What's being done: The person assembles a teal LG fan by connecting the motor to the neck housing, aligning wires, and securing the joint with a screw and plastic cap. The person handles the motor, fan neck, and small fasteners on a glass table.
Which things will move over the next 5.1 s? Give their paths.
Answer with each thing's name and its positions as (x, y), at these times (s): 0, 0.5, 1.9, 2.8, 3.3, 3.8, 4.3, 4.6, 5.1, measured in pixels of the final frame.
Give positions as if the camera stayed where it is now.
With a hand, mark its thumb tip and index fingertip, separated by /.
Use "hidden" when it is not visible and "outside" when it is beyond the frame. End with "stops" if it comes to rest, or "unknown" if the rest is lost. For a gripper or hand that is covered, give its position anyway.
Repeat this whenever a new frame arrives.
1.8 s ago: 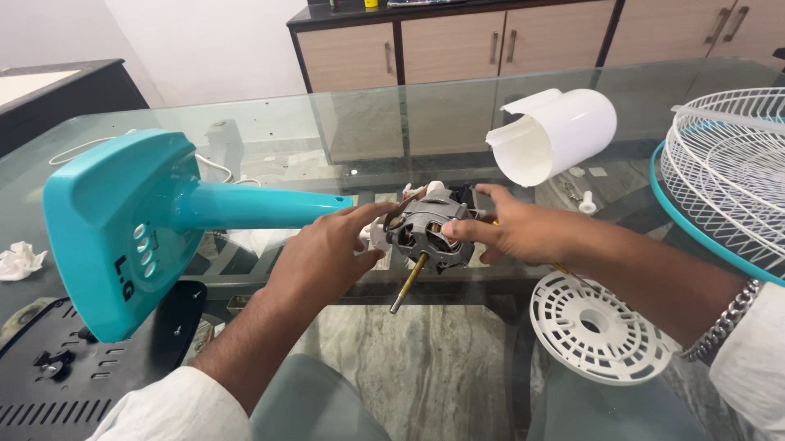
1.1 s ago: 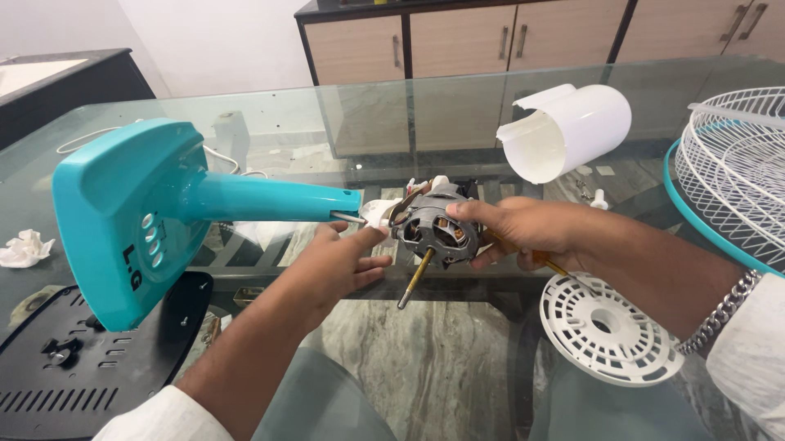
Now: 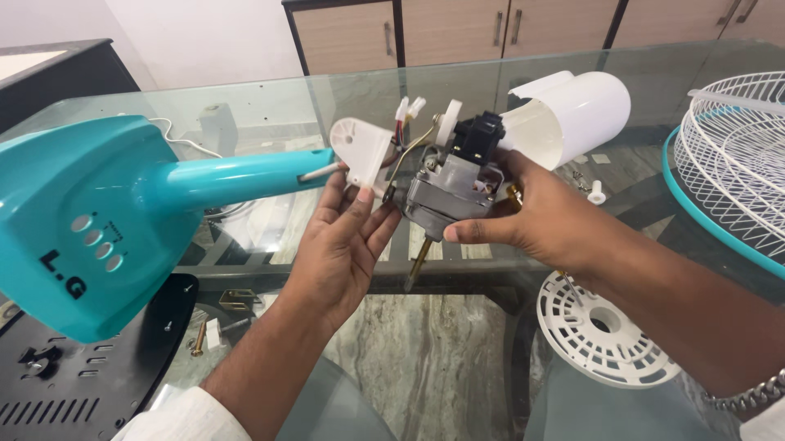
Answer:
grey fan motor with white bracket: (450, 190) (452, 194) (455, 215) (451, 183) (453, 183) (458, 193) (465, 186) (462, 184) (457, 194)
teal fan base with neck: (120, 206) (113, 205) (130, 212) (73, 188) (76, 180) (83, 178) (98, 192) (106, 191) (120, 189)
yellow screwdriver: (516, 196) (509, 190) hidden (522, 208) (532, 250) (530, 252) (524, 204) (520, 191) hidden
left hand: (361, 191)/(353, 164) (315, 185)/(345, 149) (296, 194)/(326, 233) (173, 122)/(261, 132) (188, 128)/(276, 131) (236, 133)/(284, 138) (248, 144)/(292, 151) (274, 161)/(327, 166) (403, 212)/(412, 198)
right hand: (449, 239)/(473, 162) (453, 256)/(479, 140) (471, 259)/(469, 167) (437, 252)/(472, 146) (443, 247)/(469, 169) (440, 251)/(470, 170) (444, 252)/(477, 142) (452, 247)/(479, 140) (458, 250)/(465, 151)

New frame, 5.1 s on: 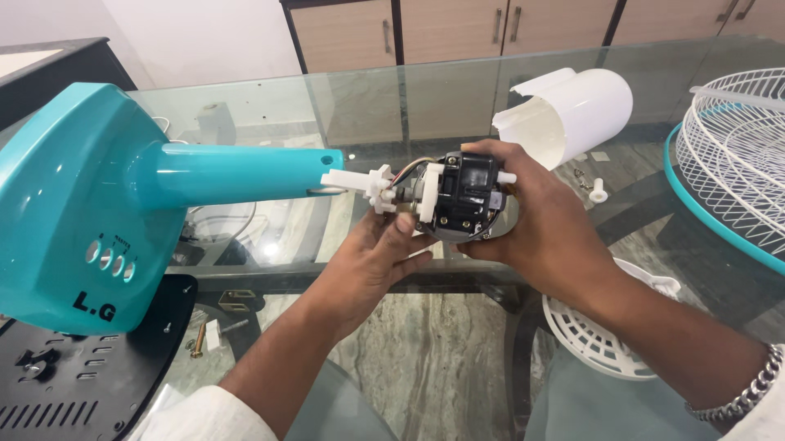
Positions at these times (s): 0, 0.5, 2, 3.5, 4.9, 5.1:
grey fan motor with white bracket: (460, 196) (452, 210) (452, 194) (458, 205) stops
teal fan base with neck: (120, 194) (114, 196) (113, 199) (122, 219) stops
yellow screwdriver: hidden hidden (520, 187) (540, 275) (534, 275) (533, 272)
left hand: (405, 214)/(414, 199) (391, 213)/(406, 196) (428, 247)/(403, 181) (407, 230)/(414, 220) (408, 226)/(419, 220) (387, 205)/(421, 211)
right hand: (461, 252)/(468, 152) (470, 249)/(466, 169) (464, 256)/(464, 155) (482, 167)/(464, 220) (475, 164)/(453, 224) (479, 165)/(458, 219)

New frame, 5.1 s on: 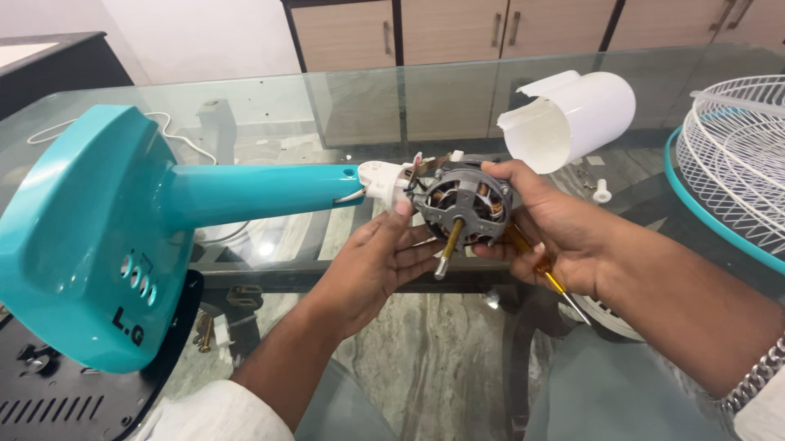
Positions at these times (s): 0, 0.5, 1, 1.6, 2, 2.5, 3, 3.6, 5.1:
grey fan motor with white bracket: (466, 202) (468, 202) (457, 191) (453, 178) (437, 148) (438, 118) (459, 152) (458, 156) (446, 202)
teal fan base with neck: (139, 217) (143, 217) (147, 211) (132, 214) (117, 220) (117, 227) (122, 234) (125, 230) (91, 179)
yellow screwdriver: (543, 269) (546, 275) (555, 266) (549, 253) (502, 147) (506, 123) (530, 147) (524, 170) (503, 297)
left hand: (398, 203)/(429, 209) (380, 196)/(422, 206) (381, 196)/(419, 200) (377, 191)/(412, 183) (353, 163)/(388, 139) (416, 161)/(387, 105) (437, 220)/(409, 130) (430, 219)/(408, 145) (208, 127)/(238, 147)
right hand: (491, 163)/(468, 217) (494, 169)/(475, 216) (477, 167)/(460, 215) (462, 177)/(466, 201) (442, 177)/(448, 137) (437, 160)/(446, 93) (455, 223)/(480, 95) (449, 221)/(461, 106) (460, 189)/(458, 225)

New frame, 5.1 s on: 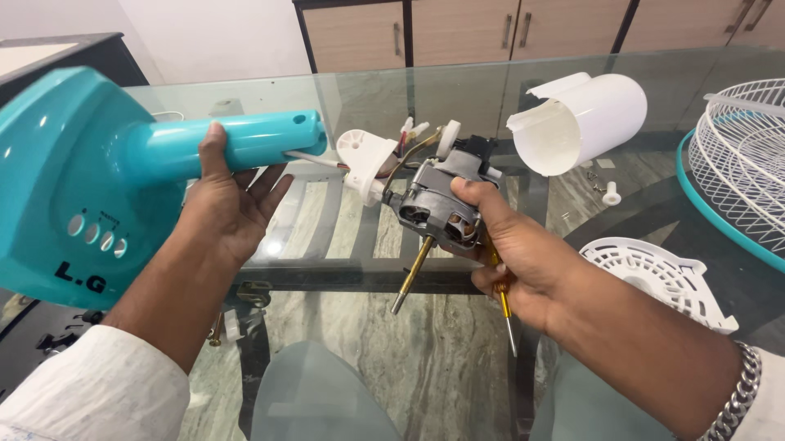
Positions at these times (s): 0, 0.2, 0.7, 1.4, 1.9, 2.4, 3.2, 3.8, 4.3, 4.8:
grey fan motor with white bracket: (448, 198) (448, 204) (448, 209) (445, 211) (451, 207) (471, 205) (470, 212) (454, 227) stops
teal fan base with neck: (104, 168) (110, 169) (129, 184) (159, 218) stops
yellow screwdriver: (503, 294) (505, 296) (508, 300) (513, 297) (534, 285) (575, 248) (624, 163) (654, 233) stops
left hand: (217, 122)/(246, 143) (217, 128)/(242, 152) (227, 155)/(266, 175) (365, 200)/(365, 224) (429, 205)/(436, 224) (448, 194)/(443, 215) (436, 187)/(431, 216) (319, 181)/(306, 180) (214, 102)/(51, 18) (235, 117)/(98, 24)
right hand: (462, 186)/(460, 223) (462, 190)/(459, 221) (459, 195)/(459, 229) (453, 199)/(456, 229) (453, 195)/(452, 230) (463, 189)/(479, 213) (614, 178)/(589, 165) (619, 172)/(633, 148) outside outside

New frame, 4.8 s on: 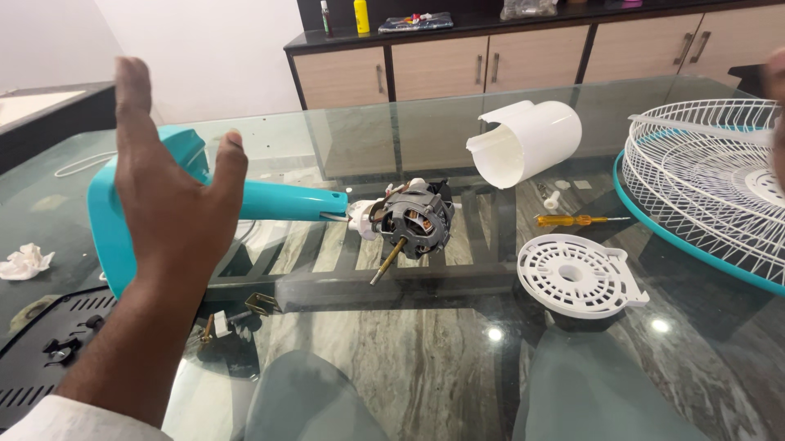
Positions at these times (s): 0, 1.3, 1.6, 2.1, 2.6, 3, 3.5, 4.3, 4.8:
small U-shaped metal clip: (260, 303) (260, 303) (260, 303) (260, 303) (260, 303) (260, 303) (260, 303) (248, 294) (368, 230)
left hand: (230, 143)/(130, 76) (288, 135)/(308, 136) (241, 156)/(306, 139) (352, 193)/(340, 179) (342, 215)/(331, 216) (343, 230)/(332, 241) (285, 251)/(277, 250) (274, 320)/(268, 306) (358, 227)/(357, 234)
right hand: (676, 121)/(707, 86) (415, 153)/(409, 161) (475, 137)/(472, 148) (430, 176)/(445, 166) (420, 193)/(465, 187) (411, 217)/(460, 201) (411, 218)/(460, 196) (406, 217)/(443, 169) (371, 259)/(356, 216)

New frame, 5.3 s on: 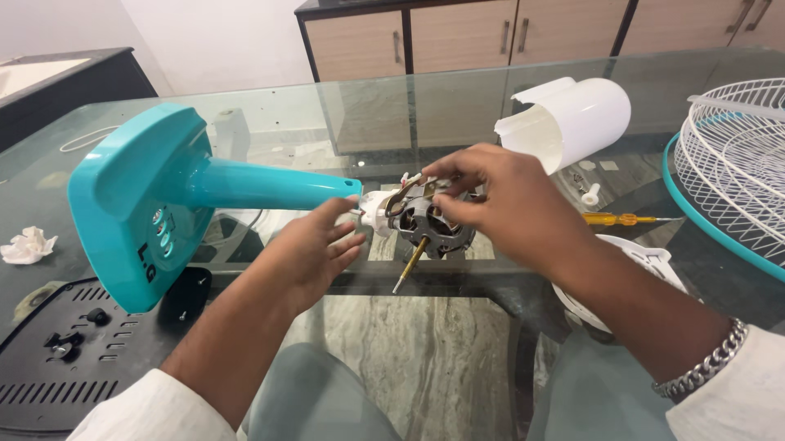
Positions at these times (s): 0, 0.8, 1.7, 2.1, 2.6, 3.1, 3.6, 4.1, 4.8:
teal fan base with neck: (169, 196) (158, 195) (140, 196) (130, 189) (124, 187) (118, 187) (118, 187) (120, 190) (127, 186)
small U-shaped metal clip: (437, 187) (462, 159) (417, 137) (387, 124) (369, 132) (356, 136) (356, 160) (374, 161) (377, 160)
left hand: (350, 200)/(349, 208) (348, 183)/(345, 189) (343, 183)/(351, 186) (355, 187)/(363, 183) (360, 187)/(364, 181) (360, 188)/(371, 179) (358, 190)/(369, 181) (358, 187)/(361, 174) (358, 188)/(356, 171)
right hand: (437, 204)/(428, 180) (453, 167)/(462, 148) (420, 155)/(409, 134) (398, 128)/(377, 115) (378, 128)/(353, 121) (371, 132)/(348, 124) (374, 151)/(347, 153) (391, 163)/(358, 150) (410, 142)/(397, 120)

